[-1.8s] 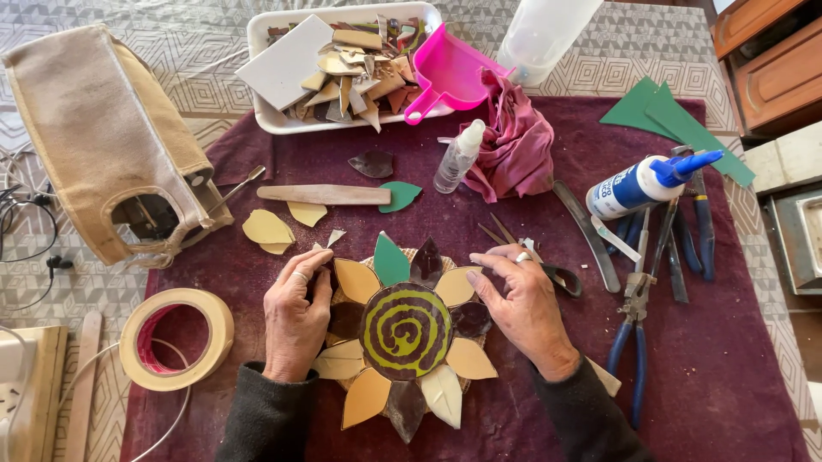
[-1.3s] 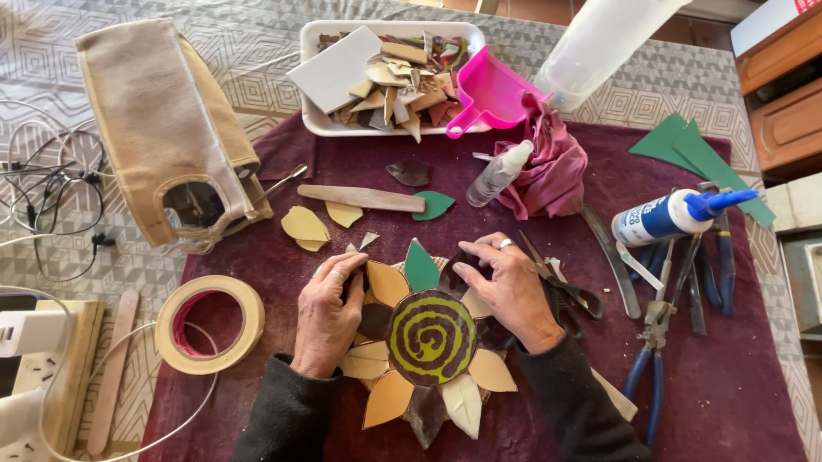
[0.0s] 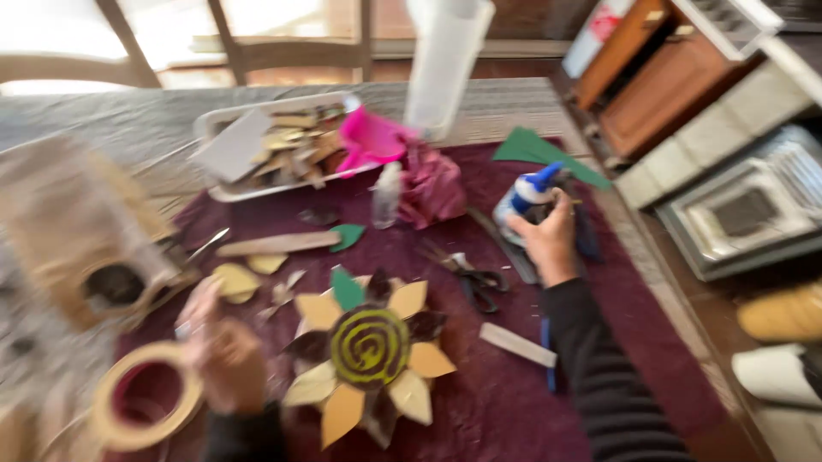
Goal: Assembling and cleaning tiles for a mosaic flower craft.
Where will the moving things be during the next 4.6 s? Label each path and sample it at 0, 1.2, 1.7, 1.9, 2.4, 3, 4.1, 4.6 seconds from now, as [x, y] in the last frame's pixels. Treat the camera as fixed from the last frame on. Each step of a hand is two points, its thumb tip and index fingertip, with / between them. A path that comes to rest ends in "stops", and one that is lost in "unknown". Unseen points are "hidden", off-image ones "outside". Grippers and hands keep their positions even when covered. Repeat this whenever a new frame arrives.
white glue bottle with blue cap: [525, 201] [497, 234] [439, 212] [424, 225] [419, 228] [503, 209] [504, 163] [504, 163]
small clear spray bottle: [387, 198] [387, 198] [387, 198] [387, 198] [387, 198] [387, 198] [401, 187] [451, 210]
left hand: [220, 324]/[217, 282] [306, 282]/[297, 280] [305, 283]/[306, 279] [308, 285]/[305, 280] [289, 297]/[303, 280] [321, 282]/[315, 274] [310, 282]/[305, 274] [302, 289]/[304, 286]
right hand: [511, 216]/[551, 189] [536, 212]/[507, 209] [452, 204]/[445, 176] [425, 216]/[420, 196] [419, 218]/[426, 197] [513, 193]/[476, 191] [385, 212]/[410, 169] [439, 197]/[452, 174]

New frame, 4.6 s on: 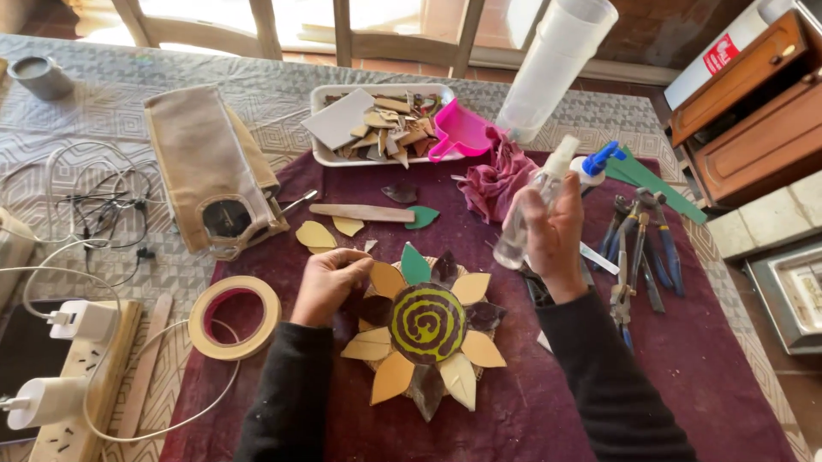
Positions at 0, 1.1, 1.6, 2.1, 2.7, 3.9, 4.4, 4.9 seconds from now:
small clear spray bottle: [533, 208] [527, 238] [526, 239] [521, 242] [521, 231] [472, 186] stops
pink cloth rag: [495, 182] [495, 182] [495, 182] [495, 182] [495, 182] [515, 171] [744, 275] [665, 317]
tan petal tile: [387, 278] [481, 228] [484, 233] [484, 237] [469, 222] [410, 164] [509, 213] [525, 245]
left hand: [369, 263]/[370, 261] [466, 238]/[466, 237] [463, 237]/[465, 238] [461, 239]/[464, 238] [443, 226]/[445, 225] [380, 191]/[385, 184] [478, 221]/[483, 224] [510, 251]/[508, 254]
right hand: [522, 194]/[538, 176] [516, 247]/[527, 207] [516, 248]/[527, 207] [517, 252]/[522, 206] [514, 250]/[524, 203] [535, 156]/[552, 161] outside [554, 270]/[560, 248]

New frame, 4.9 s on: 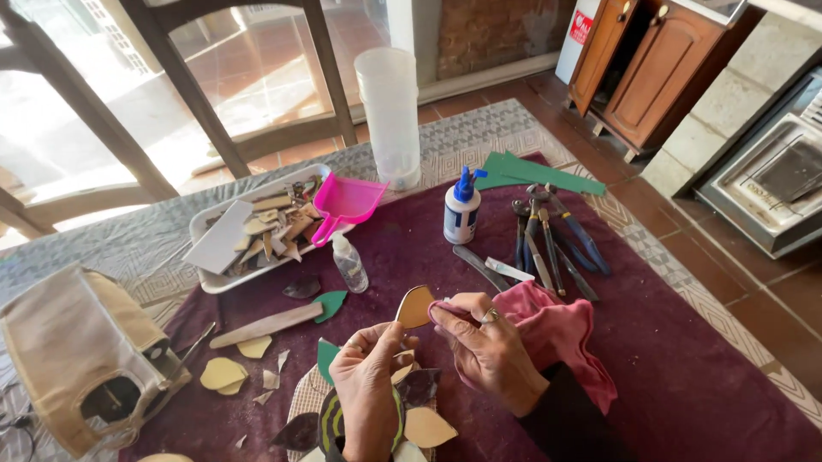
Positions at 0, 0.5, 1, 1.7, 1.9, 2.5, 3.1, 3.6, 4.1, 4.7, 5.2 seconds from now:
tan petal tile: [415, 307] [422, 312] [430, 318] [427, 318] [431, 323] [427, 320] [428, 322] [420, 320] stops
left hand: [394, 325]/[397, 326] [408, 331]/[410, 328] [417, 338]/[418, 337] [416, 341]/[417, 336] [420, 341]/[420, 338] [416, 340]/[417, 335] [417, 342]/[416, 336] [403, 337]/[403, 332] [398, 335]/[399, 333] stops
right hand: [436, 331]/[428, 309] [444, 335]/[436, 298] [438, 340]/[426, 307] [439, 340]/[427, 304] [448, 328]/[438, 297] [437, 338]/[428, 303] [445, 333]/[439, 297] [448, 340]/[443, 314] [433, 335]/[431, 298] [445, 344]/[444, 322] [440, 332]/[432, 307]

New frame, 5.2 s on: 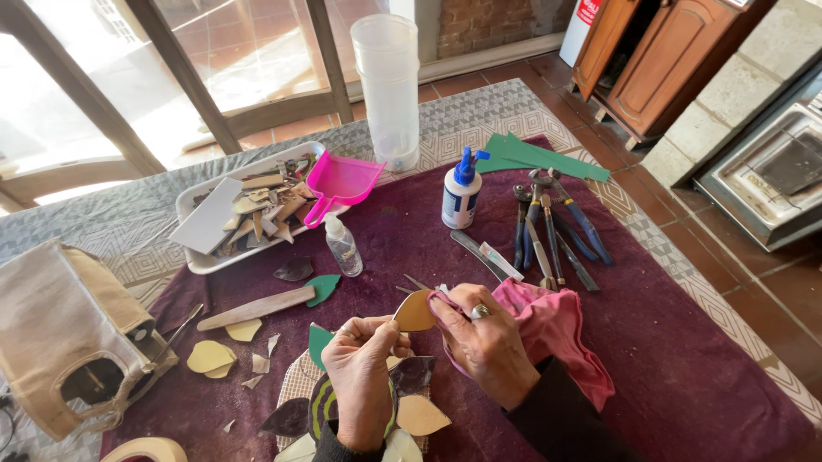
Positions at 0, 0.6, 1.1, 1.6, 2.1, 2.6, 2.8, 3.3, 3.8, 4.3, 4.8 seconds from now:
tan petal tile: [415, 311] [422, 295] [427, 296] [429, 303] [416, 321] [396, 313] [392, 311] [400, 315] [411, 325] [408, 311] [411, 307]
left hand: [391, 322]/[391, 322] [404, 317]/[408, 311] [405, 319]/[411, 312] [400, 320]/[410, 318] [396, 312]/[411, 318] [391, 314]/[398, 312] [385, 314]/[392, 312] [391, 315]/[398, 312] [405, 321]/[414, 319] [416, 321]/[426, 320] [402, 315]/[421, 298]
right hand: [439, 319]/[431, 293] [432, 328]/[420, 293] [428, 334]/[412, 304] [418, 350]/[411, 319] [430, 361]/[409, 351] [423, 350]/[404, 328] [421, 361]/[403, 338] [428, 357]/[407, 334] [464, 301]/[461, 264] [413, 364]/[414, 297] [418, 354]/[406, 316]

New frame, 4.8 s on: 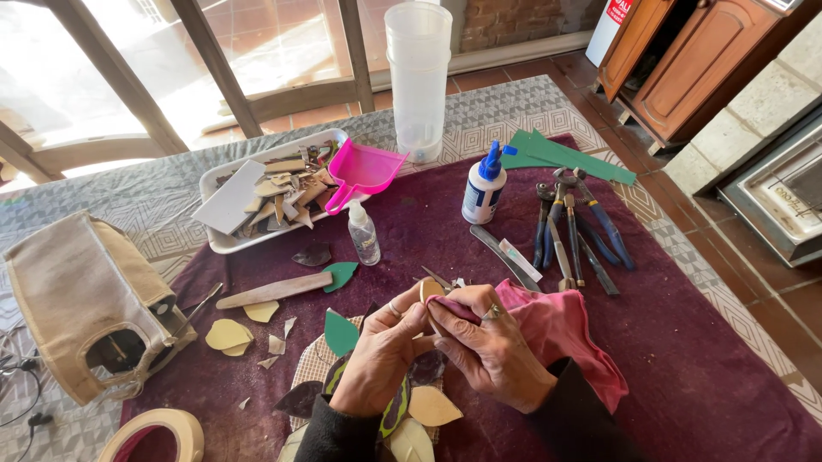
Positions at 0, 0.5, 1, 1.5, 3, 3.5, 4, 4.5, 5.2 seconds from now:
small clear spray bottle: [363, 234] [363, 234] [363, 234] [363, 234] [363, 234] [363, 234] [363, 234] [371, 220] [439, 281]
tan petal tile: [430, 295] [422, 302] [435, 312] [396, 313] [308, 354] stops
tan petal tile: [410, 339] [410, 339] [410, 339] [410, 339] [410, 339] [410, 339] [406, 342] [353, 290] [391, 274]
left hand: [419, 304]/[438, 288] [401, 296]/[420, 278] [420, 311]/[437, 287] [378, 303]/[406, 295] [289, 336]/[294, 313] [371, 323]/[373, 295] [406, 326]/[410, 315] [345, 290]/[350, 279] [368, 273]/[373, 269]
right hand: [434, 342]/[425, 304] [472, 316]/[462, 307] [449, 336]/[432, 303] [477, 293]/[465, 264] [474, 289]/[457, 272] [454, 308]/[458, 280] [428, 271]/[430, 239] [364, 229]/[358, 187] [426, 297]/[424, 251]

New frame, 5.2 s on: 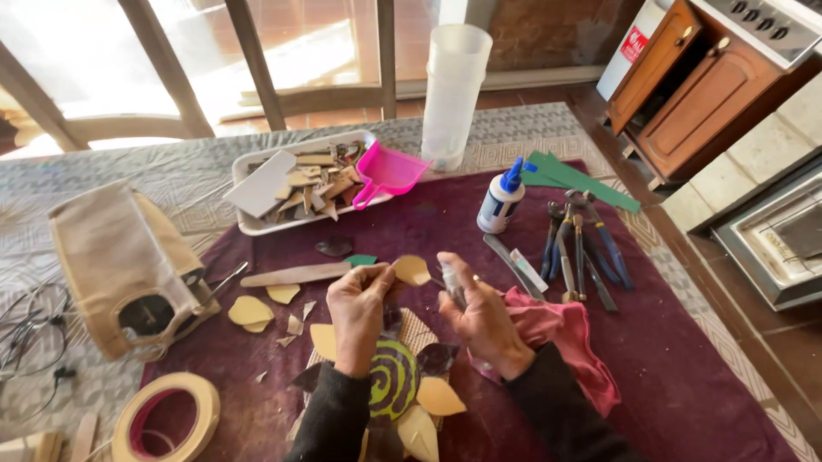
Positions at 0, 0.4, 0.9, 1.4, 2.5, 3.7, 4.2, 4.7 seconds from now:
small clear spray bottle: [452, 282] [448, 284] [446, 288] [443, 288] [433, 221] stops
pink cloth rag: [560, 338] [560, 338] [560, 338] [560, 338] [524, 334] [579, 341] stops
tan petal tile: [411, 269] [411, 277] [413, 280] [412, 282] [382, 240] [474, 298] stops
left hand: [388, 267]/[392, 264] [393, 274]/[396, 271] [396, 276]/[398, 273] [398, 278]/[400, 274] [358, 261]/[361, 248] [465, 316]/[464, 310] stops
right hand: [440, 295]/[441, 252] [433, 294]/[438, 255] [435, 298]/[439, 261] [430, 301]/[434, 264] [457, 299]/[480, 272] [488, 299]/[487, 279] [480, 308]/[477, 288] [487, 305]/[482, 285]

